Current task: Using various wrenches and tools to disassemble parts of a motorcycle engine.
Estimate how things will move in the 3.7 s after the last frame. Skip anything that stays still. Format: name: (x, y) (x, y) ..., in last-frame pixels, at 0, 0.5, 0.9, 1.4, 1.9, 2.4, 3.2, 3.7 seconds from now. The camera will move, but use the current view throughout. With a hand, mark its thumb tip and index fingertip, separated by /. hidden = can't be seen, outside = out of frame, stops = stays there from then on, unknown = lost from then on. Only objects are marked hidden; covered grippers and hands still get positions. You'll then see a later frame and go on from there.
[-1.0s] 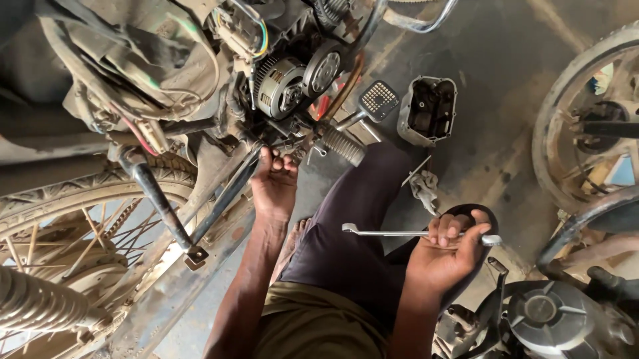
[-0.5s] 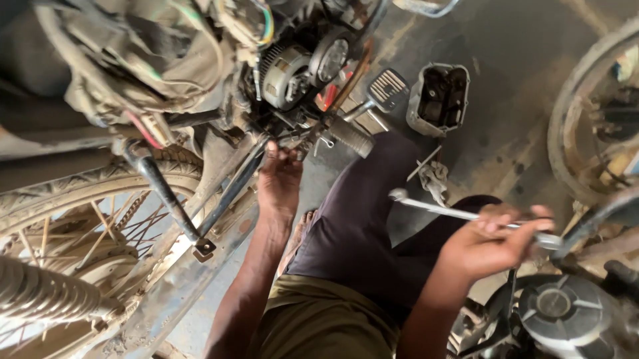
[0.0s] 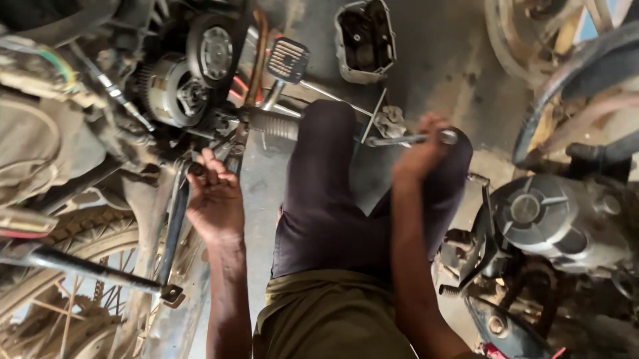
long silver ring wrench: (411, 139) (360, 145) (355, 141) (350, 145) (360, 145) (360, 145) hidden hidden
smaller silver wrench: hidden hidden hidden hidden hidden hidden (358, 141) (366, 124)
left hand: (186, 176)/(192, 166) (200, 155)/(205, 156) (209, 153)/(213, 148) (215, 149)/(227, 141) (212, 165)/(219, 151) (201, 156)/(206, 156) (186, 164)/(193, 166) (173, 183)/(179, 163)
right hand: (441, 122)/(433, 122) (389, 145)/(378, 142) (380, 141)/(370, 137) (368, 142)/(358, 138) (360, 139)/(358, 137) (356, 143)/(353, 143) (362, 131)/(358, 131) (362, 100)/(361, 97)

